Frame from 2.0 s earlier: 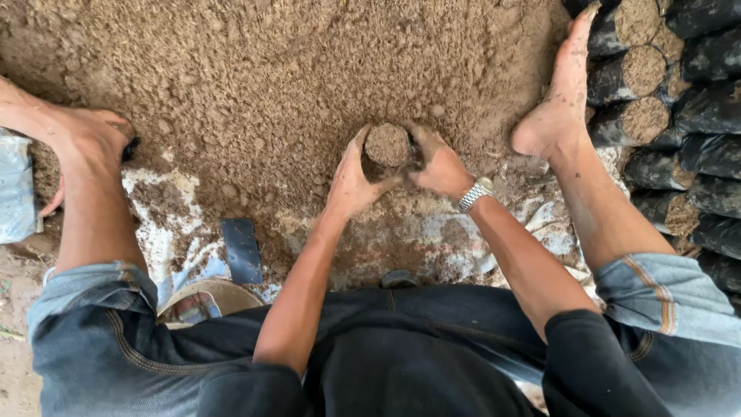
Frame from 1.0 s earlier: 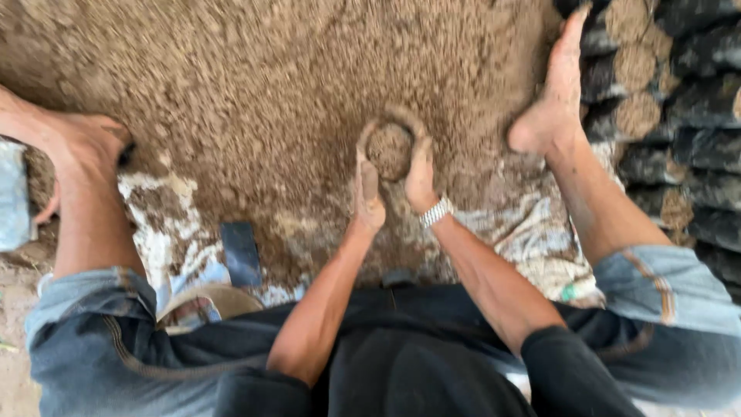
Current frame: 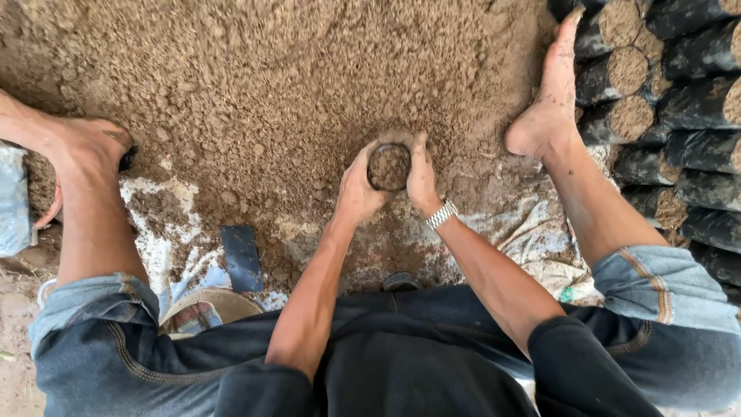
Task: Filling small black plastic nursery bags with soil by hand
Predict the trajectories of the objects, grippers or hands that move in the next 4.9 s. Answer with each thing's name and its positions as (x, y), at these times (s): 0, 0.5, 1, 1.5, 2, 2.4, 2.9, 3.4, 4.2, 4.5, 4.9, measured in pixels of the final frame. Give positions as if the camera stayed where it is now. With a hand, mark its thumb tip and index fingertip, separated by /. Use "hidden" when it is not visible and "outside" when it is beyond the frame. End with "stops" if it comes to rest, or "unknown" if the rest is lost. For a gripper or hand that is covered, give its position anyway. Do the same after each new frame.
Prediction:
left hand: (399, 193)/(383, 144) (400, 189)/(380, 143) (287, 142)/(274, 149) (380, 159)/(324, 117) (417, 179)/(367, 127) (412, 177)/(361, 129) (425, 179)/(383, 128) (435, 161)/(420, 120) (401, 146)/(380, 106) (378, 161)/(360, 179) (373, 157)/(366, 176)
right hand: (409, 141)/(409, 129) (420, 136)/(376, 134) (355, 68)/(347, 89) (429, 67)/(423, 86) (419, 105)/(403, 105) (370, 135)/(368, 141) (407, 131)/(398, 127) (444, 90)/(440, 86) (444, 101)/(444, 92) (399, 152)/(418, 160) (400, 152)/(409, 160)

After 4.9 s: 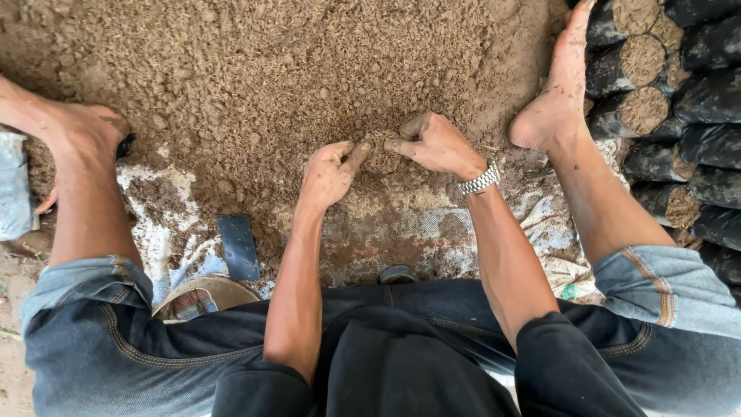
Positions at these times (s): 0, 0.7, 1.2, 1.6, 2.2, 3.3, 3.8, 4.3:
soil-filled black nursery bag: (380, 154) (369, 172) (418, 80) outside hidden hidden hidden hidden
black plastic nursery bag: (237, 247) (237, 247) (237, 247) (237, 247) (237, 247) (322, 159) (391, 61) (428, 71)
bunch of flat black plastic bags: (124, 146) (124, 146) (124, 146) (124, 146) (124, 146) (124, 146) (124, 146) (131, 165)
left hand: (368, 151)/(361, 170) (386, 183)/(365, 154) (422, 111)/(375, 68) (488, 89)/(463, 40) (429, 123)/(429, 99) (283, 120)/(271, 117) (149, 145)/(130, 171) (96, 148)/(74, 148)
right hand: (396, 147)/(406, 155) (315, 138)/(336, 71) (395, 139)/(405, 48) outside outside (297, 153)/(306, 124) (400, 73)/(378, 69) (441, 81)/(412, 75)

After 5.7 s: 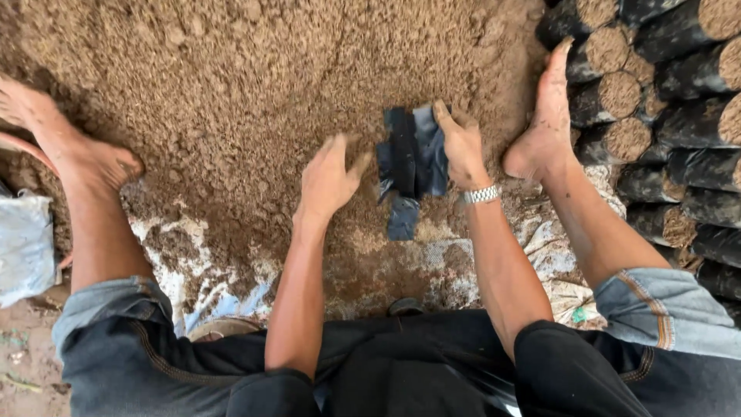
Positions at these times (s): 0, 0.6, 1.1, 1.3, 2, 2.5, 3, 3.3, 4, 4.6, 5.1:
black plastic nursery bag: (430, 151) (449, 121) (397, 147) (385, 145) (452, 141) (443, 139) (471, 145) (478, 124) (437, 152) (409, 134) (380, 127)
bunch of flat black plastic bags: (399, 174) (449, 266) (436, 286) (436, 286) (450, 271) (443, 267) (472, 81) outside outside stops
left hand: (374, 159)/(356, 144) (444, 295)/(467, 231) (380, 134)/(383, 139) (379, 121)/(387, 125) (401, 304)/(465, 282) (417, 291)/(419, 296) (440, 67)/(444, 62) outside (390, 107)/(405, 124) (364, 106)/(370, 113) (373, 133)/(372, 143)
right hand: (423, 104)/(419, 117) (483, 133)/(561, 52) (400, 117)/(400, 118) (392, 124)/(386, 133) (477, 87)/(481, 116) (467, 87)/(462, 116) (503, 105)/(571, 48) (489, 127)/(537, 71) (418, 102)/(414, 123) (406, 119)/(414, 118) (383, 159)/(387, 144)

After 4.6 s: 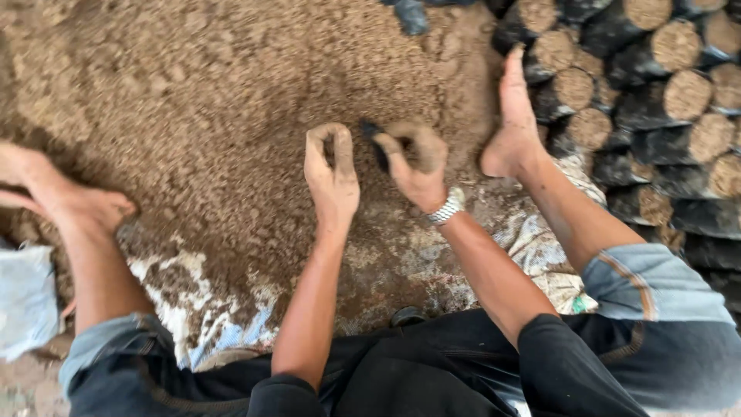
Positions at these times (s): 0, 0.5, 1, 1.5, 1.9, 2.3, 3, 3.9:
black plastic nursery bag: (376, 145) (356, 143) (351, 156) (348, 156) (347, 157) (284, 146) (319, 222) (343, 200)
left hand: (338, 127)/(345, 133) (351, 151)/(351, 160) (347, 152)/(348, 164) (349, 161)/(339, 150) (322, 172)/(313, 153) (258, 147)/(259, 150) (297, 218)/(297, 220) (319, 194)/(330, 193)
right hand: (379, 134)/(385, 132) (362, 173)/(365, 159) (353, 163)/(354, 160) (359, 157)/(355, 161) (378, 149)/(378, 145) (335, 186)/(342, 207) (331, 172)/(348, 110) (372, 144)/(349, 173)

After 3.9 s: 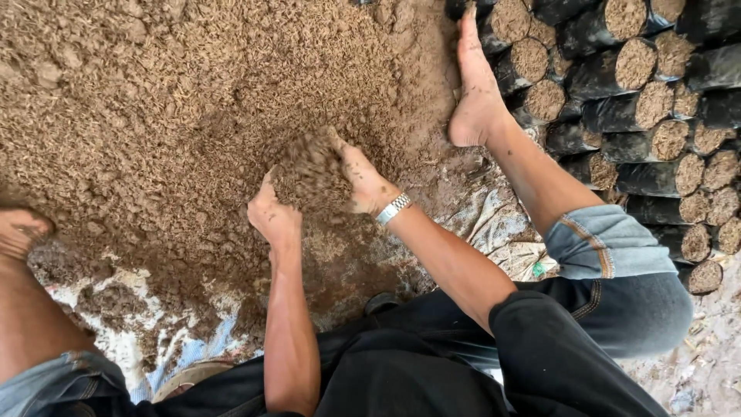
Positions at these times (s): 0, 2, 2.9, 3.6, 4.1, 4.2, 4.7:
left hand: (275, 187)/(288, 185) (280, 204)/(276, 194) (281, 199)/(289, 181) (269, 210)/(279, 184) stops
right hand: (330, 130)/(307, 163) (301, 141)/(328, 67) (309, 166)/(294, 168) (292, 83)/(297, 96) (285, 151)/(280, 111) (294, 138)/(299, 109) (310, 193)/(309, 190)

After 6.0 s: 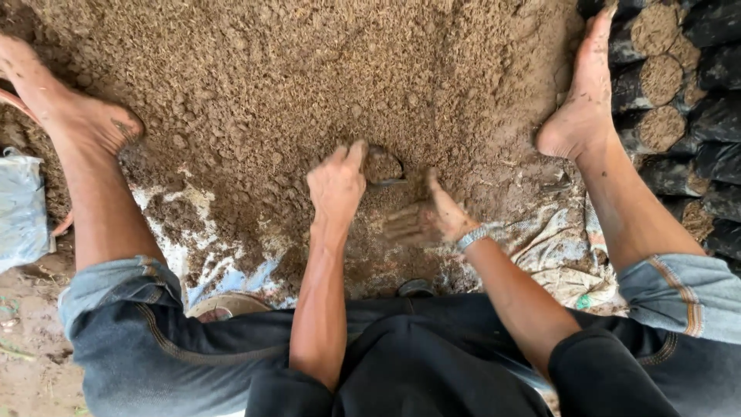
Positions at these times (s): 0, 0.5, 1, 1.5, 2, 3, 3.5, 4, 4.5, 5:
black plastic nursery bag: (381, 166) (397, 187) (391, 175) (382, 168) (379, 177) (367, 176) (389, 175) (380, 174) stops
left hand: (352, 164)/(360, 151) (369, 183)/(382, 173) (363, 163)/(372, 166) (359, 176)/(369, 161) (359, 182)/(361, 161) (395, 188)/(354, 148) (402, 198)/(363, 141) (378, 193)/(366, 182) (372, 202)/(370, 196) (382, 199)/(360, 168)
right hand: (434, 162)/(403, 209) (416, 94)/(396, 107) (430, 129)/(413, 124) (401, 179)/(409, 150) (393, 162)/(398, 168) (397, 142)/(397, 145) (427, 158)/(390, 133) (412, 181)/(396, 172) (406, 195)/(393, 173) (401, 170)/(403, 166)

